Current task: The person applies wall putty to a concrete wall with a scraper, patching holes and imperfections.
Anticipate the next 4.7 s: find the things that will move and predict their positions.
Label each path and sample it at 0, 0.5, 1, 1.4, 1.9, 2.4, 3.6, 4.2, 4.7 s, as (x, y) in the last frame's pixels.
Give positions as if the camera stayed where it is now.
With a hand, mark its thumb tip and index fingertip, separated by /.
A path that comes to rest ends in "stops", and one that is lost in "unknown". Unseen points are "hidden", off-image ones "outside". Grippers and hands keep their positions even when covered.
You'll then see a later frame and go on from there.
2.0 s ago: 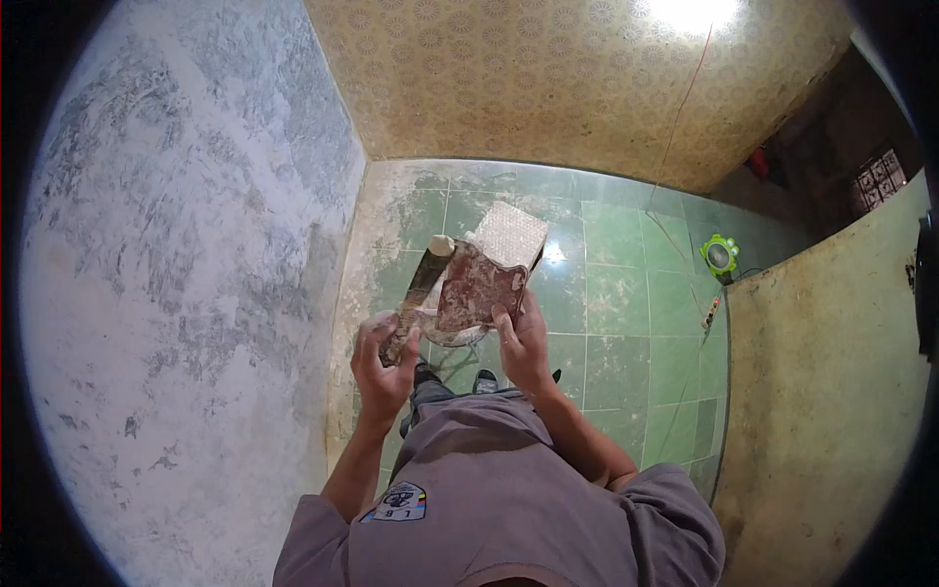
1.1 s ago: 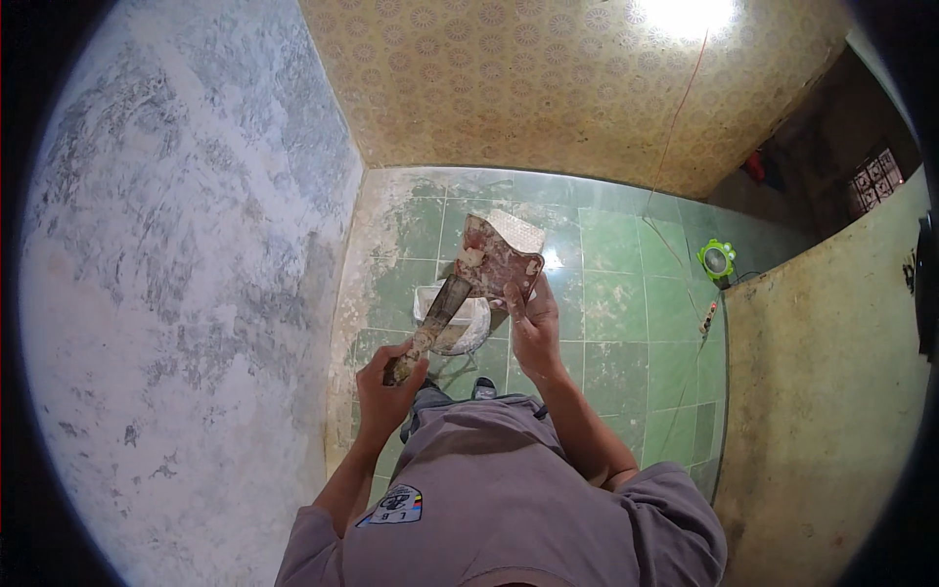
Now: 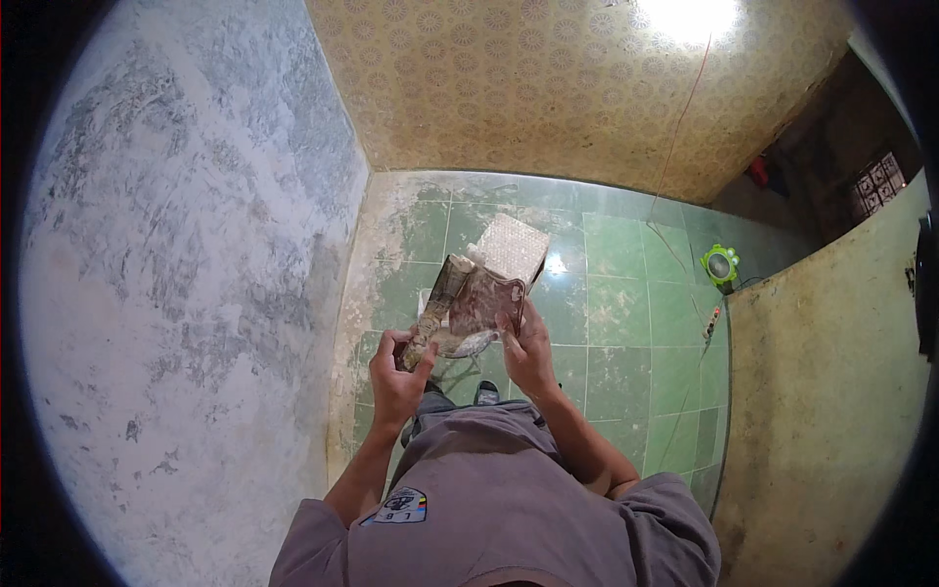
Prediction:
narrow metal putty knife: (433, 316) (420, 322) (437, 332) (438, 309) (417, 332) (436, 334) (397, 340) (433, 323) (411, 334)
wide red plastic scraper: (484, 302) (487, 300) (513, 262) (489, 280) (488, 295) (497, 266) (514, 274) (479, 294) (476, 307)
left hand: (435, 349)/(417, 334) (397, 354)/(403, 336) (428, 366)/(423, 345) (435, 349)/(428, 329) (400, 361)/(399, 343) (420, 368)/(423, 355) (392, 368)/(386, 351) (419, 357)/(427, 346) (397, 363)/(393, 348)
right hand: (502, 317)/(501, 300) (514, 298)/(502, 289) (527, 282)/(526, 260) (504, 303)/(501, 283) (510, 295)/(498, 285) (511, 288)/(511, 265) (536, 289)/(530, 268) (491, 314)/(487, 293) (497, 306)/(487, 298)

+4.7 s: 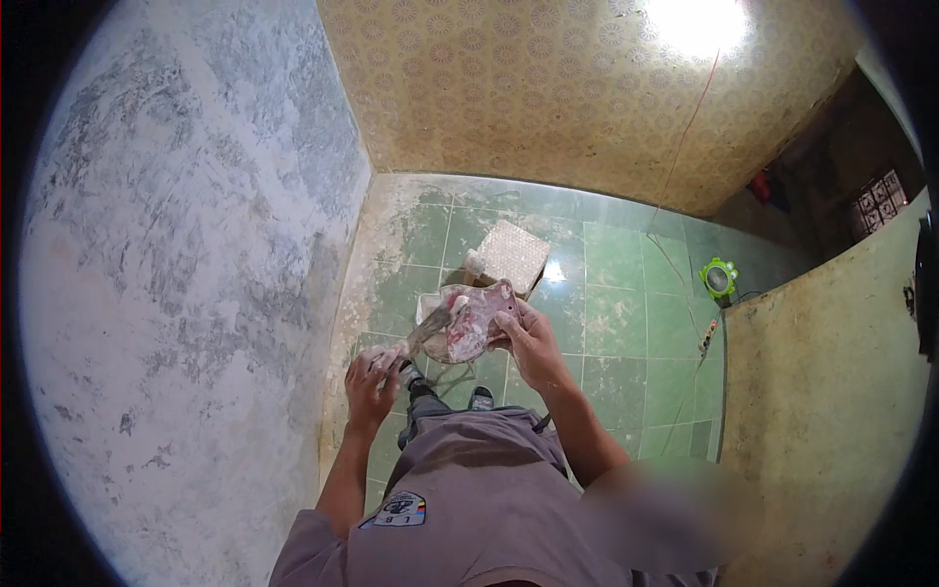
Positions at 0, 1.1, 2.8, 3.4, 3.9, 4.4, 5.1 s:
narrow metal putty knife: (412, 340) (415, 330) (397, 353) (380, 331) (405, 356) (363, 341) (299, 359)
wide red plastic scraper: (478, 317) (473, 314) (458, 319) (451, 321) (468, 313) (471, 299) (488, 316)
left hand: (397, 369)/(394, 354) (415, 361)/(402, 343) (390, 376)/(381, 361) (375, 354)/(363, 335) (386, 377)/(385, 367) (372, 368)/(359, 350) (293, 366)/(301, 371)
right hand: (500, 318)/(490, 309) (494, 320)/(488, 305) (483, 317)/(473, 305) (475, 316)/(464, 300) (491, 308)/(478, 298) (496, 301)/(492, 288) (497, 327)/(500, 318)

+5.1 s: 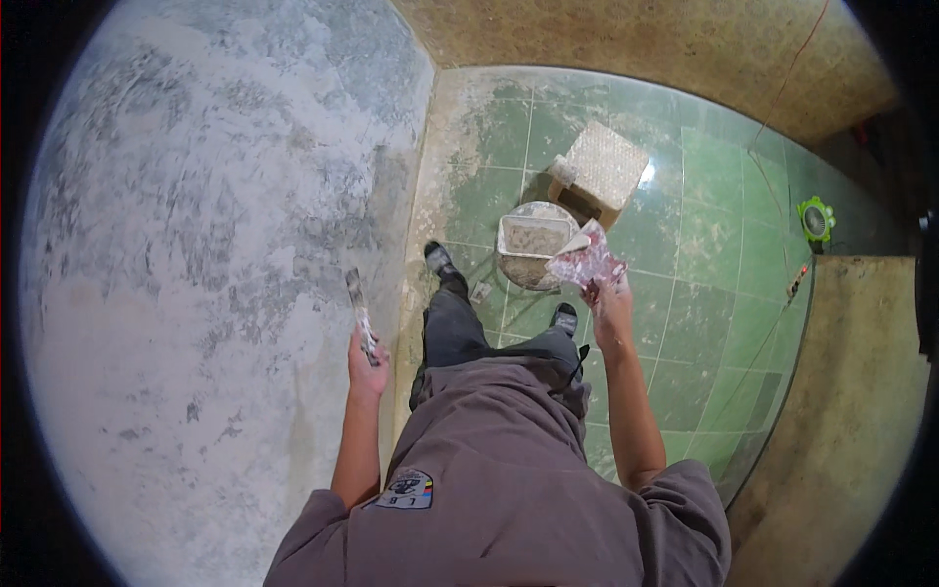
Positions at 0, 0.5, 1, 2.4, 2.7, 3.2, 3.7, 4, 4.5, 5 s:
narrow metal putty knife: (362, 316) (363, 185) (395, 217) (416, 222) (421, 210) (452, 184) (452, 172) (446, 174) (431, 164) (426, 157)
wide red plastic scraper: (585, 260) (485, 207) (478, 182) (460, 170) (464, 183) (440, 192) (422, 180) (418, 181) (424, 163) (427, 147)
left hand: (357, 326)/(367, 329) (356, 195)/(360, 200) (394, 225)/(392, 230) (417, 230)/(416, 233) (422, 216)/(424, 222) (450, 183)/(454, 190) (446, 173)/(449, 179) (445, 176)/(448, 180) (431, 166)/(435, 170) (429, 158)/(431, 163)
right hand: (596, 276)/(599, 262) (488, 213)/(503, 211) (476, 187)/(485, 189) (462, 173)/(464, 174) (466, 186)/(468, 186) (444, 194)/(447, 195) (422, 182)/(423, 178) (420, 185)/(423, 181) (424, 164)/(425, 163) (427, 148)/(427, 147)

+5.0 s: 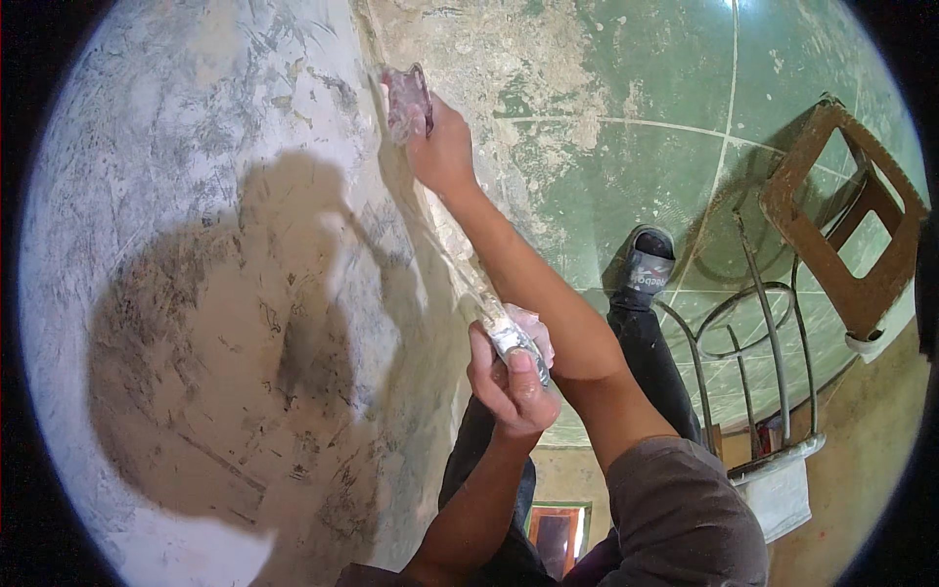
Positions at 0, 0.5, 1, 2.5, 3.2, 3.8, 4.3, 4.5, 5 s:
narrow metal putty knife: (481, 293) (482, 283) (477, 286) (561, 248) (580, 258) (561, 244) (555, 235) (547, 240) (579, 244)
wide red plastic scraper: (406, 103) (373, 95) (374, 89) (361, 182) (425, 147) (382, 122) (380, 132) (344, 129) (372, 93)
left hand: (519, 347)/(515, 311) (531, 332)/(526, 299) (523, 330)/(510, 291) (580, 317)/(573, 291) (584, 321)/(577, 297) (571, 307)/(569, 283) (568, 302)/(564, 276) (571, 310)/(550, 279) (591, 335)/(573, 292)
right hand: (409, 109)/(405, 98) (379, 114)/(374, 87) (372, 107)/(375, 87) (389, 196)/(377, 168) (420, 163)/(425, 141) (393, 156)/(382, 119) (385, 148)/(388, 124) (368, 156)/(367, 125) (382, 120)/(375, 87)

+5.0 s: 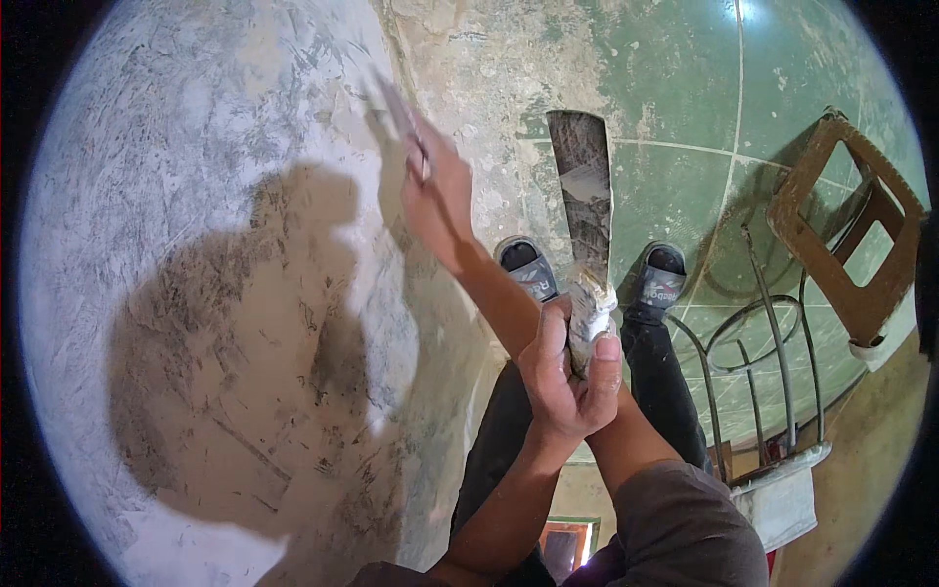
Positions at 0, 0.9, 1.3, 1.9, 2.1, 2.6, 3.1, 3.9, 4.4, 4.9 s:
narrow metal putty knife: (588, 257) (624, 262) (633, 273) (623, 269) (625, 267) (590, 253) (494, 259) (631, 280) (664, 299) (665, 306)
wide red plastic scraper: (401, 117) (426, 135) (424, 156) (387, 124) (358, 144) (382, 135) (308, 82) (371, 122) (474, 156) (421, 195)
left hand: (599, 337)/(583, 300) (624, 339)/(604, 301) (629, 332)/(615, 296) (619, 332)/(601, 291) (617, 339)/(600, 297) (591, 319)/(573, 285) (515, 342)/(519, 290) (591, 354)/(595, 300) (633, 358)/(624, 313) (627, 364)/(622, 320)
right hand: (410, 143)/(403, 111) (421, 152)/(413, 118) (428, 176)/(429, 154) (402, 147)/(398, 132) (389, 182)/(380, 144) (411, 166)/(403, 133) (340, 113)/(321, 78) (389, 162)/(385, 128) (484, 181)/(485, 160) (432, 220)/(430, 196)

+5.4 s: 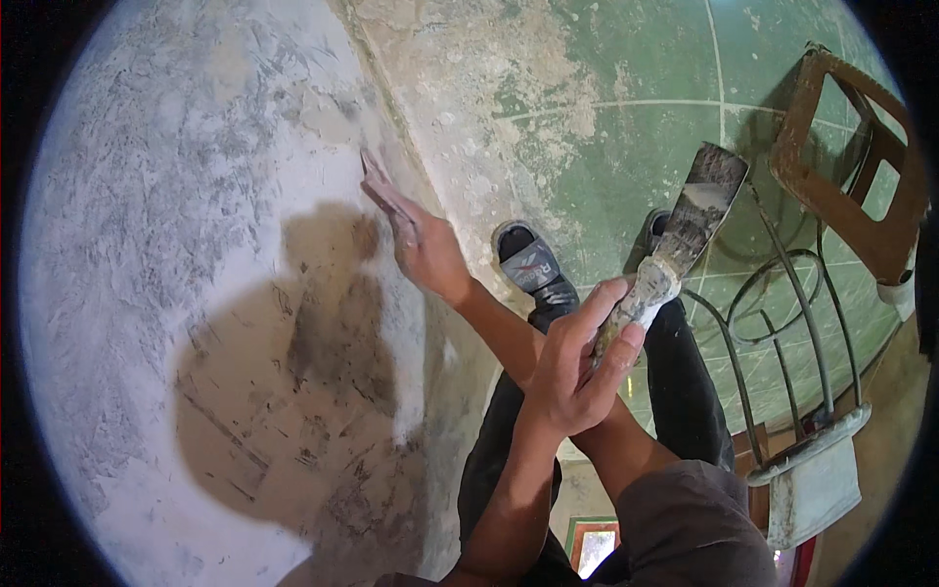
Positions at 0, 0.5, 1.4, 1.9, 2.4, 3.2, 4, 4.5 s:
narrow metal putty knife: (669, 260) (663, 327) (693, 558) outside outside outside outside outside
wide red plastic scraper: (386, 188) (394, 269) (373, 310) (412, 424) (575, 442) (724, 563) (760, 578) (753, 575)
left hand: (639, 330)/(629, 279) (632, 382)/(633, 342) outside/(631, 566) outside outside outside outside outside
right hand: (417, 213)/(412, 183) (421, 297)/(410, 259) (384, 365)/(375, 320) (422, 457)/(415, 422) (597, 473)/(595, 460) outside/(748, 549) outside/(770, 569) outside/(758, 570)

